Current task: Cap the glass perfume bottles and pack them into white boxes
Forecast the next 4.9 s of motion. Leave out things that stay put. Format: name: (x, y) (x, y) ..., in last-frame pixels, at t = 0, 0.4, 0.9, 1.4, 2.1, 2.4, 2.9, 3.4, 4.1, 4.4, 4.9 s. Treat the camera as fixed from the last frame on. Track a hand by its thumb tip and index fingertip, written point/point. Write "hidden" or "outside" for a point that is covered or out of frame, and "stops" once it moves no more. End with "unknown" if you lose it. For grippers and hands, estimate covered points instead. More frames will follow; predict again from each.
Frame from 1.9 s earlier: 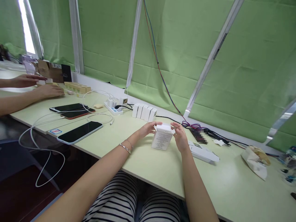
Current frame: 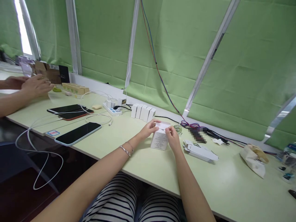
left hand: (160, 128)/(161, 123) (160, 126)/(159, 125) (160, 127)/(160, 125) (160, 130)/(161, 129) (158, 125)/(161, 130) (159, 125)/(160, 130) (157, 126)/(160, 130) (155, 126)/(156, 130) (157, 127)/(156, 132) (159, 129)/(158, 132) (160, 128)/(159, 130)

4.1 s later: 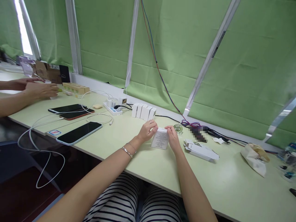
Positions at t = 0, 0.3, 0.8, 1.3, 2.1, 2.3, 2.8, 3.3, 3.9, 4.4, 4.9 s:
left hand: (157, 127)/(156, 131) (159, 128)/(158, 131) (160, 127)/(160, 129) (162, 132)/(164, 131) (163, 133)/(166, 130) (163, 132)/(166, 130) (162, 132)/(166, 130) (162, 132)/(165, 130) stops

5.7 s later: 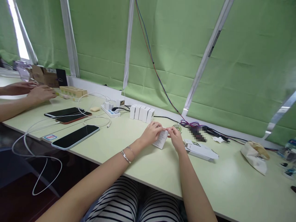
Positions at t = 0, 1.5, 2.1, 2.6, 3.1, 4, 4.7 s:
white printed perfume box: (160, 139) (159, 138) (154, 134) (153, 125) (156, 121) (155, 117) (155, 117)
left hand: (160, 131)/(166, 130) (169, 137)/(167, 130) (155, 133)/(161, 125) (154, 123)/(161, 119) (159, 124)/(161, 120) unknown
right hand: (168, 128)/(166, 131) (175, 128)/(171, 131) (176, 128)/(172, 131) (175, 128)/(171, 131) (173, 129)/(169, 132) (172, 130)/(168, 133) (172, 133)/(170, 133)

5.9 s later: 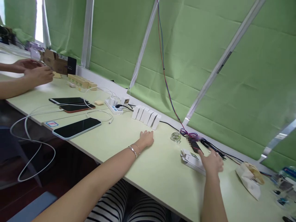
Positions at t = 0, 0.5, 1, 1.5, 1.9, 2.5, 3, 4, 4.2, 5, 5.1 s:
white printed perfume box: (193, 160) (187, 150) (180, 140) (158, 146) (157, 146) (157, 146) (158, 146) (158, 146) (158, 146) (156, 146) (155, 145)

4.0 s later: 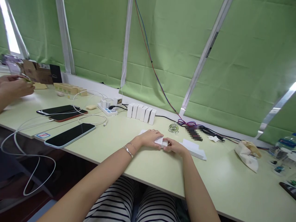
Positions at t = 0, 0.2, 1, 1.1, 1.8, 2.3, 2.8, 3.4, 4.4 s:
left hand: (161, 149)/(164, 137) (161, 149)/(164, 138) (163, 147)/(163, 145) (163, 144)/(162, 145) (159, 148)/(161, 132) (160, 150)/(162, 136) stops
right hand: (164, 149)/(162, 141) (163, 149)/(163, 144) (161, 145)/(166, 148) (162, 143)/(164, 147) (162, 145)/(163, 145) (162, 143)/(162, 138) (162, 141)/(163, 136) (163, 143)/(164, 136) (163, 143)/(164, 136)

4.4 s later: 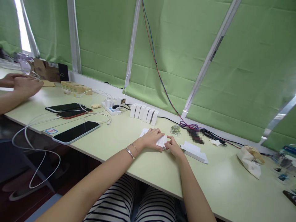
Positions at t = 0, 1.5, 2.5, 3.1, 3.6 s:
white printed perfume box: (157, 139) (155, 137) (153, 134) stops
plain white cardboard insert: (195, 152) (195, 152) (197, 154) (187, 150) (172, 147)
left hand: (163, 151)/(164, 137) (161, 149)/(162, 135) (157, 139)/(161, 139) (157, 131)/(157, 133) (156, 137)/(155, 132)
right hand: (165, 144)/(166, 137) (165, 145)/(163, 142) (181, 148)/(181, 142) (184, 145)/(189, 146) (178, 143)/(181, 142)

